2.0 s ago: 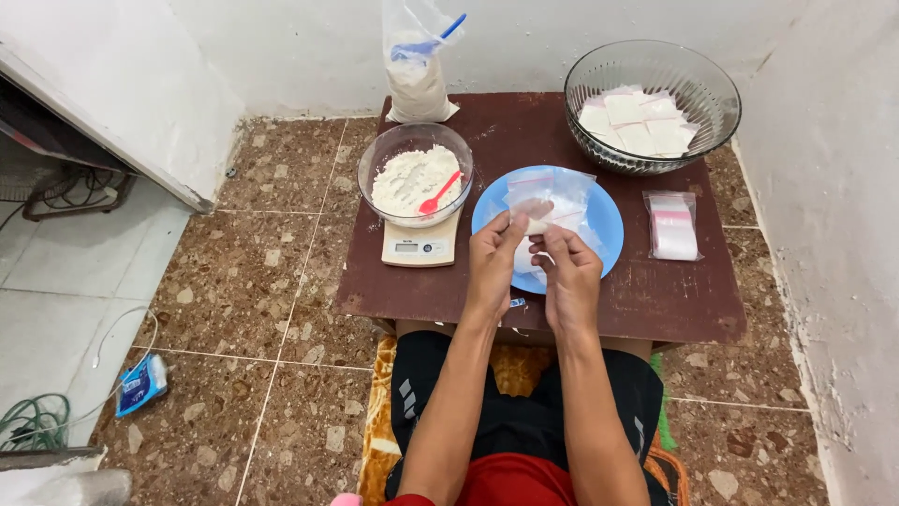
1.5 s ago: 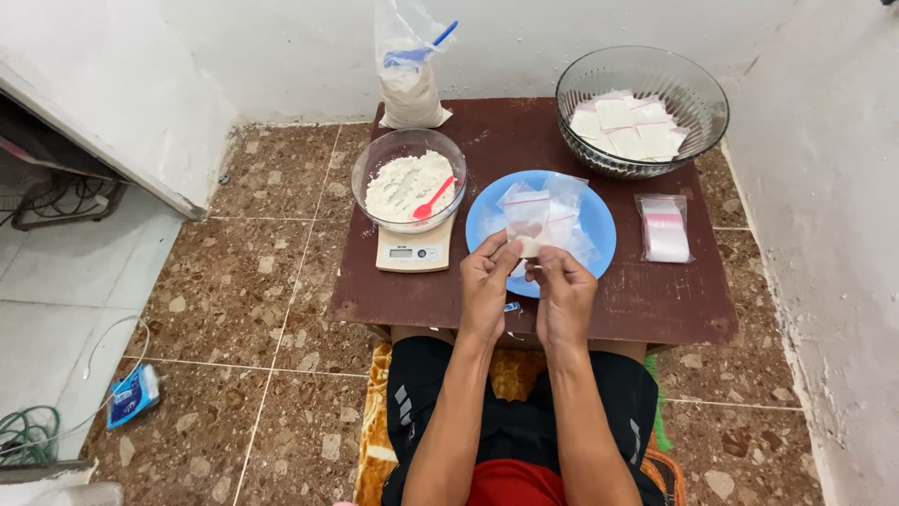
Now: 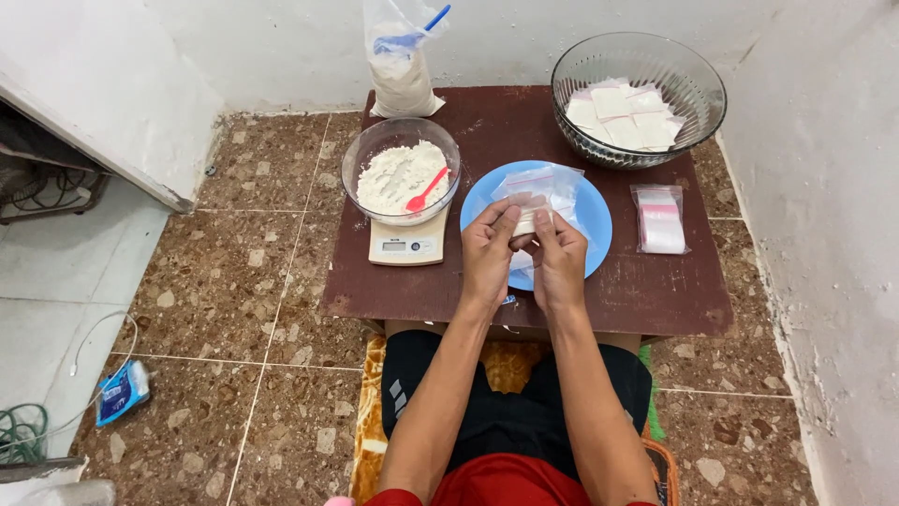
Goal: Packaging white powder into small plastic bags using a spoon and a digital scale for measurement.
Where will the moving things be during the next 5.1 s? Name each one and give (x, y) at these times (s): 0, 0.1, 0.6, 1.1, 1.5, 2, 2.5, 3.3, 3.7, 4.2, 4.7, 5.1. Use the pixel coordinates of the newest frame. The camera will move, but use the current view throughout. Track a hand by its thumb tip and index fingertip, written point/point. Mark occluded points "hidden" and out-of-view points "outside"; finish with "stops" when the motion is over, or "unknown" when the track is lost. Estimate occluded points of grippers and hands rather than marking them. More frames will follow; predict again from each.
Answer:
small zip bag of white powder: (528, 215) (527, 214) (522, 199) (507, 202) (507, 210) (508, 219) (509, 225) (508, 235) stops
left hand: (523, 209)/(518, 185) (524, 209)/(519, 185) (518, 212)/(509, 187) (530, 220)/(513, 190) (541, 224)/(534, 209) (530, 218)/(522, 208) (529, 231)/(525, 230) (519, 223)/(512, 209) (524, 232)/(515, 218) (516, 232)/(507, 208) (512, 234)/(508, 219) (522, 249)/(517, 229)
right hand: (536, 209)/(521, 211) (535, 210)/(522, 209) (553, 206)/(537, 200) (527, 220)/(526, 222) (530, 223)/(526, 230) (518, 236)/(518, 236) (510, 241)/(510, 250) (511, 251)/(513, 259) (514, 254)/(514, 262) (514, 249)/(507, 256) stops

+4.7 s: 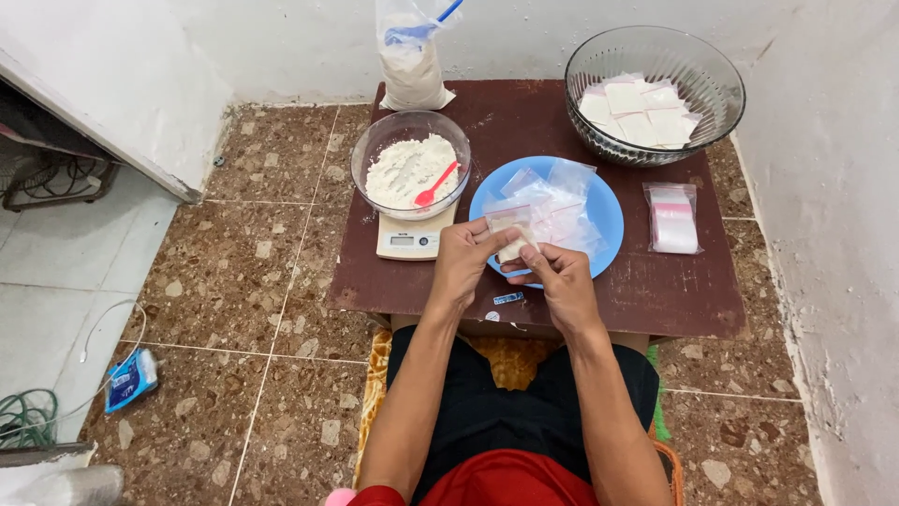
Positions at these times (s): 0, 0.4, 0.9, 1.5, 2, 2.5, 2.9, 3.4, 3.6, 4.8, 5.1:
small zip bag of white powder: (513, 235) (516, 231) (516, 228) (512, 233) (511, 227) (513, 239) (515, 241) (516, 244) (518, 247) (526, 246) (533, 237)
left hand: (522, 231)/(518, 215) (532, 246)/(527, 226) (530, 238)/(518, 215) (512, 231)/(500, 217) (535, 258)/(529, 238) (540, 234)/(528, 225) (537, 224)/(530, 215) (528, 229)/(525, 219) (534, 235)/(522, 220) (520, 229)/(519, 234) (549, 225)/(537, 219)
right hand: (521, 246)/(509, 252) (527, 246)/(515, 254) (523, 248)/(519, 253) (517, 252)/(510, 259) (522, 248)/(513, 258) (523, 254)/(512, 264) (523, 259)/(513, 265) (535, 240)/(534, 228) (536, 232)/(533, 224) (539, 227)/(534, 225) (538, 224)/(534, 222)

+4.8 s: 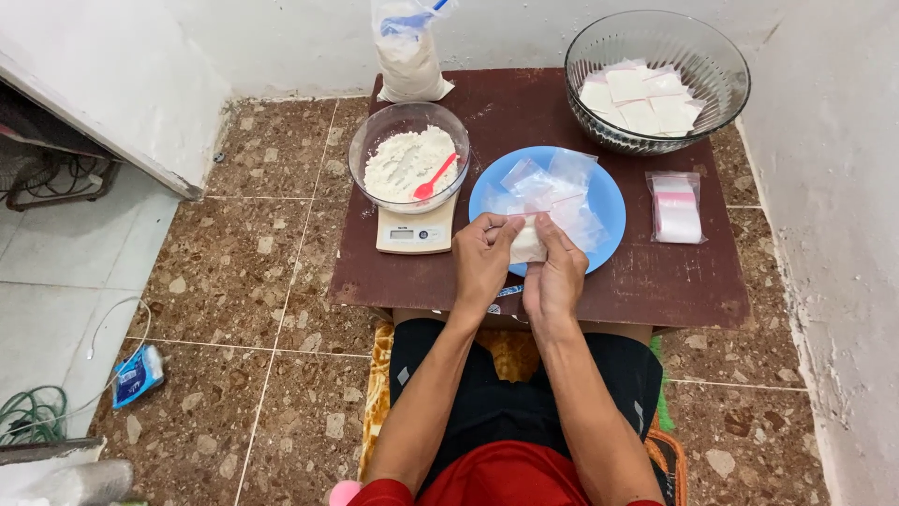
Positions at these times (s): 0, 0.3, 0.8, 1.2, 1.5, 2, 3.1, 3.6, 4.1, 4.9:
small zip bag of white powder: (527, 238) (534, 229) (549, 216) (558, 201) (555, 191) (555, 181) (628, 206) (640, 143) (664, 69) (647, 79)
left hand: (520, 220)/(519, 226) (549, 216)/(537, 211) (539, 186)/(548, 194) (561, 180)/(558, 179) (549, 169)/(555, 167) (552, 150)/(557, 151) (599, 164)/(637, 173) (649, 102)/(654, 107) (663, 40)/(669, 43) (650, 56)/(655, 43)
right hand: (540, 218)/(534, 216) (539, 215)/(535, 213) (552, 198)/(549, 195) (559, 178)/(555, 174) (553, 166)/(550, 164) (541, 161)/(538, 158) (621, 184)/(619, 180) (681, 121)/(677, 116) (703, 27)/(700, 23) (679, 69)/(679, 56)

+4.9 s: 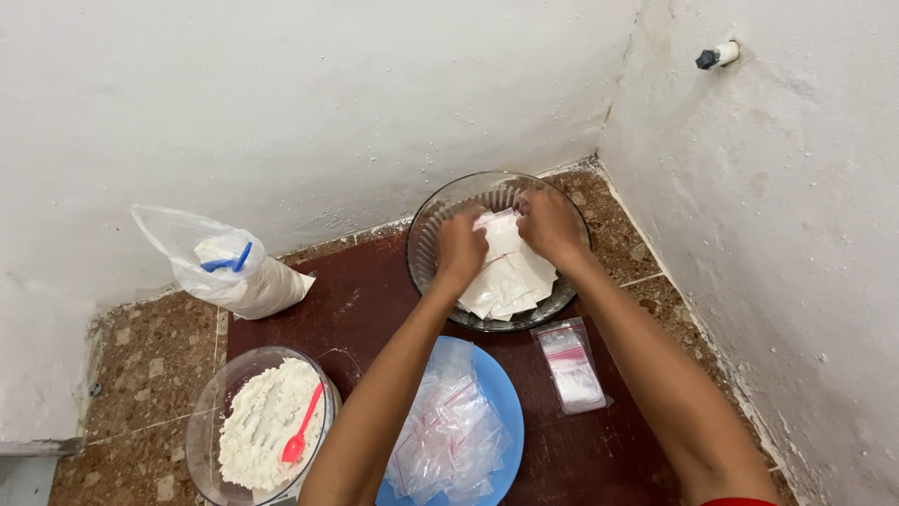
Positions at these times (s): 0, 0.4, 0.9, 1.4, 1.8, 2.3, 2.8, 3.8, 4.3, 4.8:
small clear zip bag: hidden hidden hidden hidden (436, 424) outside outside outside (362, 489) (351, 474)
left hand: (488, 235)/(490, 217) (483, 261)/(498, 243) (437, 314)/(454, 299) (393, 459)/(402, 442) (374, 492)/(378, 468) outside outside outside/(342, 503) (349, 479)/(354, 480) (361, 494)/(313, 466)
right hand: (525, 228)/(521, 212) (526, 243)/(518, 242) (481, 300)/(473, 294) (455, 434)/(440, 409) (452, 426)/(449, 415) outside outside outside/(346, 500) (363, 477)/(363, 469) (375, 455)/(375, 453)

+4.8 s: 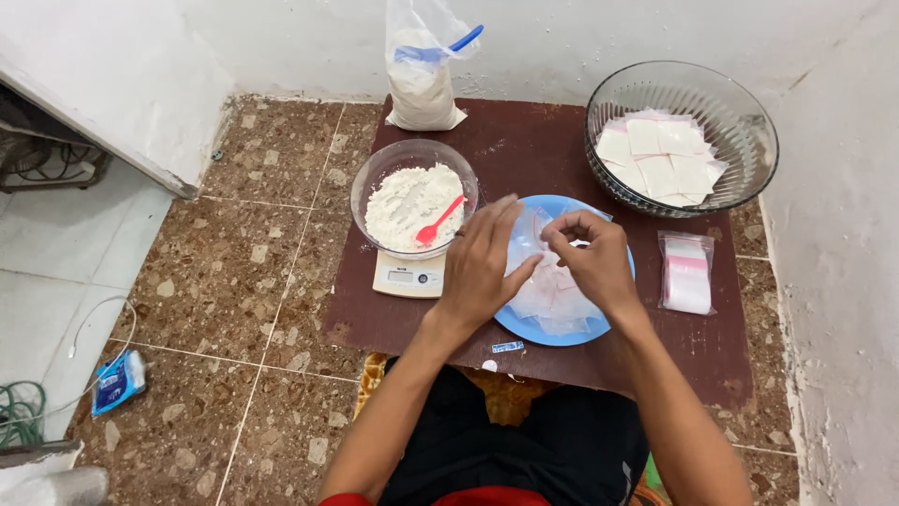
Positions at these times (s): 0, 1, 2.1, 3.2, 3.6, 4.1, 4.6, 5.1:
small clear zip bag: (530, 236) (395, 199) (362, 205) (349, 201) (340, 201) (332, 195) (324, 199) (384, 194)
small red plastic spoon: (438, 224) (438, 224) (420, 230) (418, 203) (418, 209) (403, 208) (392, 210) (416, 177)
left hand: (538, 251)/(523, 204) (417, 208)/(390, 169) (376, 215)/(364, 188) (364, 215)/(349, 186) (356, 212)/(341, 183) (353, 203)/(324, 174) (348, 211)/(317, 181) (403, 208)/(379, 171)
right hand: (546, 235)/(546, 234) (465, 211)/(461, 202) (439, 217)/(436, 214) (445, 208)/(447, 202) (436, 203)/(435, 204) (418, 207)/(415, 201) (404, 207)/(400, 200) (434, 174)/(429, 166)

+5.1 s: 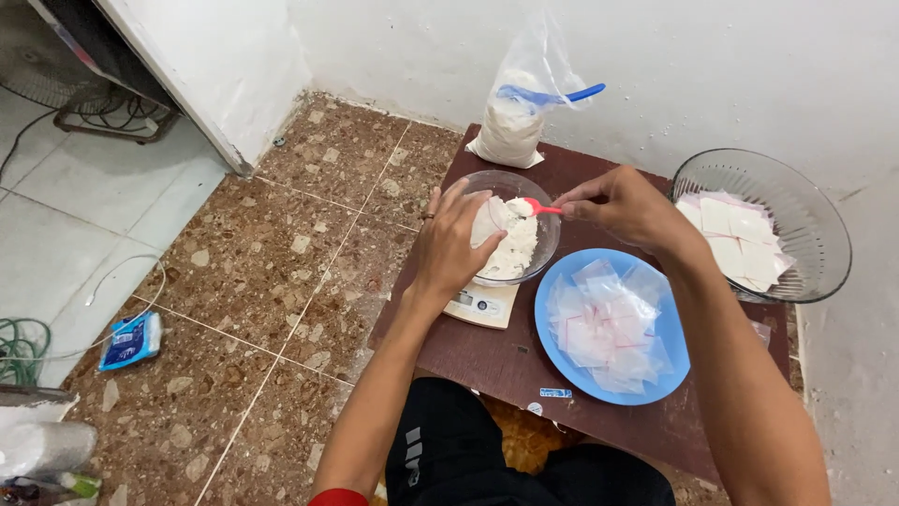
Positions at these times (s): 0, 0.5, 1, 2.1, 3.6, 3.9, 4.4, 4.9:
small clear zip bag: (490, 218) (467, 221) (431, 213) (470, 227) (468, 224) (487, 220) (522, 227) (500, 219)
small red plastic spoon: (542, 209) (500, 207) (495, 250) (491, 218) (502, 269) stops
left hand: (504, 234)/(491, 195) (492, 231)/(473, 198) (452, 222)/(429, 192) (497, 237)/(480, 201) (489, 234)/(470, 200) (505, 233)/(487, 199) (515, 229)/(510, 208) (484, 212)/(486, 209)
right hand: (561, 211)/(553, 202) (525, 204)/(525, 211) (518, 244)/(515, 247) (506, 218)/(506, 216) (514, 246)/(521, 244) (529, 222)/(524, 202) (545, 218)/(545, 207) (534, 219)/(530, 191)

